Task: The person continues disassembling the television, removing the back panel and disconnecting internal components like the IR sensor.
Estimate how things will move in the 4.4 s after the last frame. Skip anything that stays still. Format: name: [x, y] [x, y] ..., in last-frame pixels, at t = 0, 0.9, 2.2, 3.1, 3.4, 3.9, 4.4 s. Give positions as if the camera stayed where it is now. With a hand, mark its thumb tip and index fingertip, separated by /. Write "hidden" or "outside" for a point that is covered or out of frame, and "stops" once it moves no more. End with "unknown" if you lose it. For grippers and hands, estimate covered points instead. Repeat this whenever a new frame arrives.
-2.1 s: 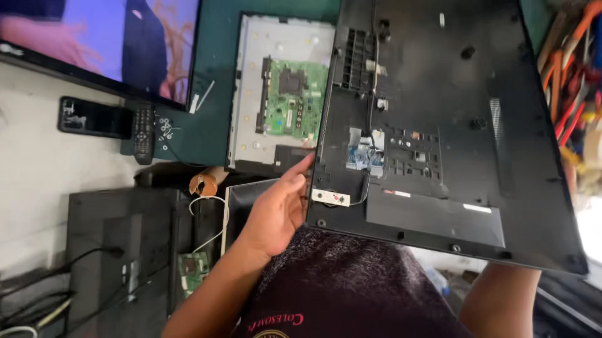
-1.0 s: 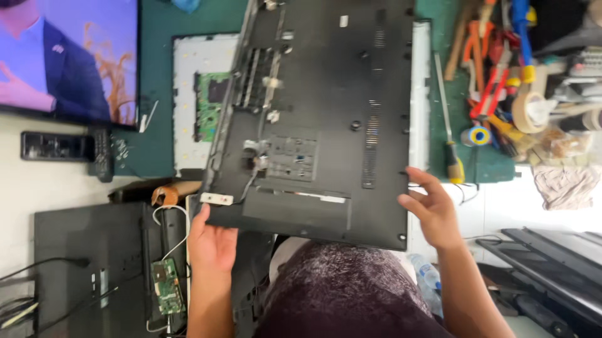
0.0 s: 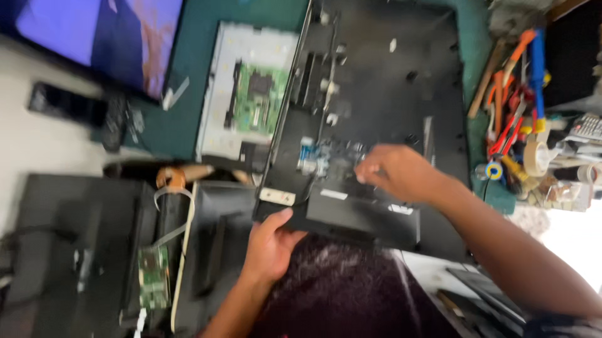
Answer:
black plastic TV back panel: [372, 122] [359, 114] [370, 120] [364, 117] stops
left hand: [289, 216]/[292, 207] [298, 217]/[288, 200] [298, 232]/[285, 207] [299, 222]/[283, 200] [297, 222]/[282, 204] [284, 216]/[279, 203] [278, 217]/[276, 204]
right hand: [363, 177]/[362, 184] [327, 146]/[327, 149] [332, 158]/[335, 159] [335, 146]/[337, 160] [326, 158]/[314, 159] [331, 211]/[327, 180] [334, 212]/[328, 200]

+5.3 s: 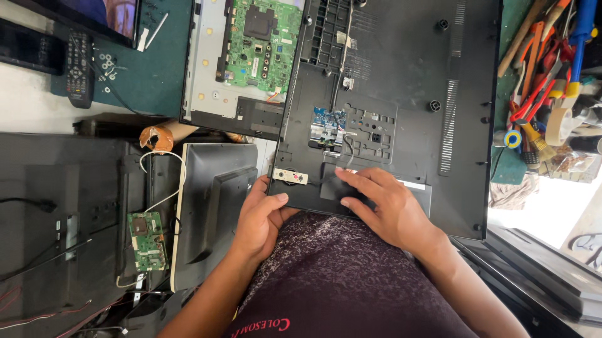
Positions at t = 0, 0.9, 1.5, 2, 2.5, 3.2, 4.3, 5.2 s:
black plastic TV back panel: [393, 94] [401, 78] [395, 82] [398, 83] [399, 84] [398, 82] stops
right hand: [344, 204]/[339, 179] [336, 136]/[346, 134] [341, 135]/[346, 133] [345, 130]/[352, 132] [347, 129]/[349, 127] [350, 121]/[347, 118] [351, 116]/[344, 114] [353, 116]/[352, 119]

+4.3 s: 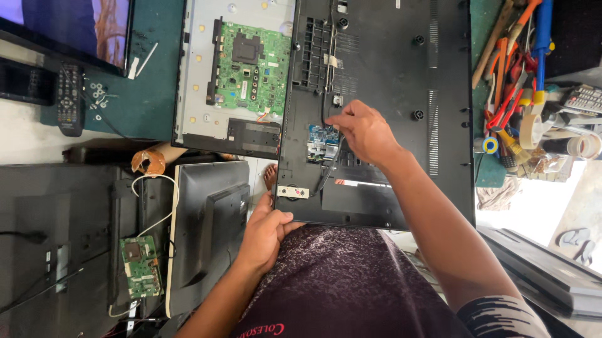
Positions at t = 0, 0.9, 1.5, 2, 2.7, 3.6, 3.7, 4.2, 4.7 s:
black plastic TV back panel: [379, 96] [381, 93] [380, 101] [379, 106] [382, 98] [373, 87] [371, 93] [365, 95] [361, 98]
small white sensor board with black cable: [293, 192] [290, 193] [296, 193] [298, 191] [294, 199] [288, 188] [288, 188] [284, 183] [281, 184]
left hand: [291, 219]/[289, 193] [286, 218]/[286, 188] [288, 225]/[289, 200] [289, 228]/[286, 204] [292, 227]/[290, 206] [288, 214]/[286, 184] [287, 215]/[289, 187] [280, 205]/[281, 191] [276, 206]/[273, 181]
right hand: [338, 130]/[331, 128] [340, 130]/[339, 133] [341, 130]/[343, 136] [342, 128]/[333, 129] [335, 118]/[331, 118] [325, 156]/[331, 101] [323, 167]/[331, 112] [326, 188]/[316, 157] [491, 150]/[500, 132]

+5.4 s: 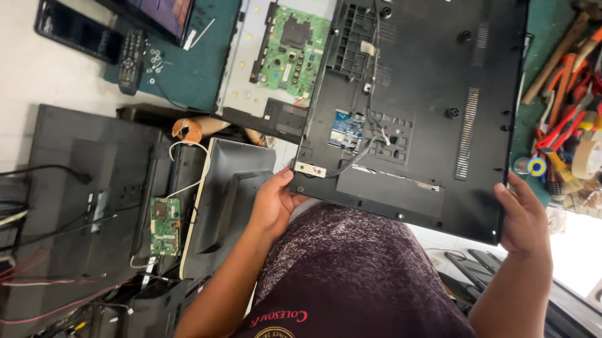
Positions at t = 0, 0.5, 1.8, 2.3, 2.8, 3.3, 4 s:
black plastic TV back panel: [416, 97] [418, 76] [399, 92] [378, 91] [370, 87] [374, 85] [381, 84]
yellow and black screwdriver: [520, 160] [520, 160] hidden [330, 141] [308, 139] [218, 131] [223, 115]
small white sensor board with black cable: [310, 169] [284, 155] [293, 156] [293, 159] [290, 157] [294, 160] [295, 160]
left hand: [291, 180]/[305, 169] [278, 178]/[280, 174] [288, 171]/[290, 164] [291, 178]/[284, 144] stops
right hand: [500, 191]/[507, 178] [464, 194]/[477, 180] unknown

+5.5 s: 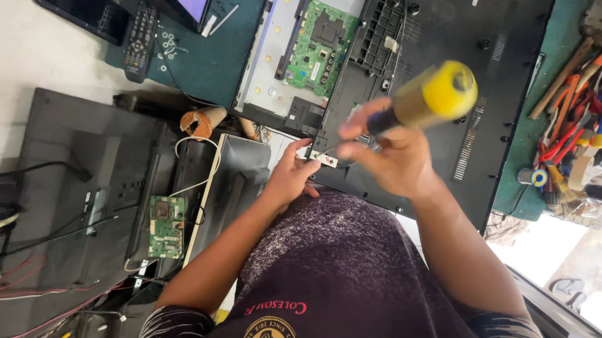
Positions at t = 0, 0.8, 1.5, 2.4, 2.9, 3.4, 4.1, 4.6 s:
yellow and black screwdriver: [390, 115] [388, 112] [504, 138] [505, 165] [475, 145] [444, 144] [423, 125] [469, 128]
left hand: [318, 169]/[311, 145] [318, 163]/[323, 156] [312, 150]/[313, 155] [241, 92]/[238, 88] [321, 156]/[321, 153] [318, 155]/[320, 154] [321, 164]/[324, 160] [326, 172]/[331, 160]
right hand: [338, 161]/[340, 133] [351, 149]/[352, 130] [451, 146]/[468, 146] [467, 167]/[481, 159] [402, 155]/[416, 141] [380, 154]/[390, 136] [398, 142]/[403, 123] [569, 109]/[464, 98]

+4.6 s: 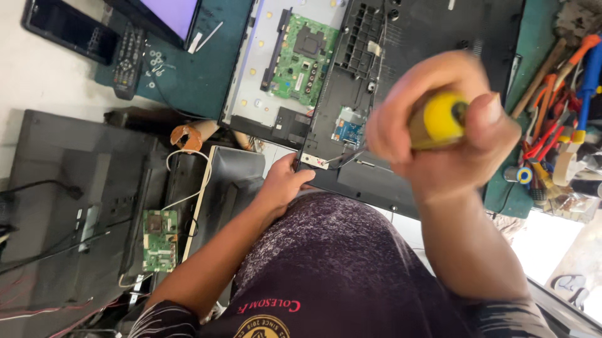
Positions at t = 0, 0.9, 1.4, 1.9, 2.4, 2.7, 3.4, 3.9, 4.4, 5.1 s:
black plastic TV back panel: [414, 94] [415, 96] [413, 94] [413, 94] [413, 94] [413, 94] [413, 94] [408, 104] stops
yellow and black screwdriver: [414, 130] [386, 110] [399, 132] [401, 122] [500, 138] [478, 156] [528, 169] [505, 156] [495, 174] [495, 174]
small white sensor board with black cable: [315, 161] [314, 157] [307, 161] [307, 161] [307, 161] [307, 161] [307, 161] [304, 167] [306, 164] [301, 165]
left hand: [313, 178]/[318, 166] [311, 170]/[300, 147] [318, 165]/[323, 155] [320, 164]/[321, 157] [308, 157]/[310, 158] [206, 88]/[208, 85] [250, 138]/[250, 137] [282, 177]/[280, 160] [294, 182]/[294, 167] [294, 178]/[284, 159]
right hand: [487, 109]/[412, 102] [341, 143]/[346, 117] [351, 157]/[358, 138] [354, 153]/[362, 139] [458, 143]/[469, 144] [490, 192]/[492, 198] [502, 195]/[502, 176] [494, 166]/[498, 161] [311, 183]/[315, 166] [311, 178]/[318, 170]

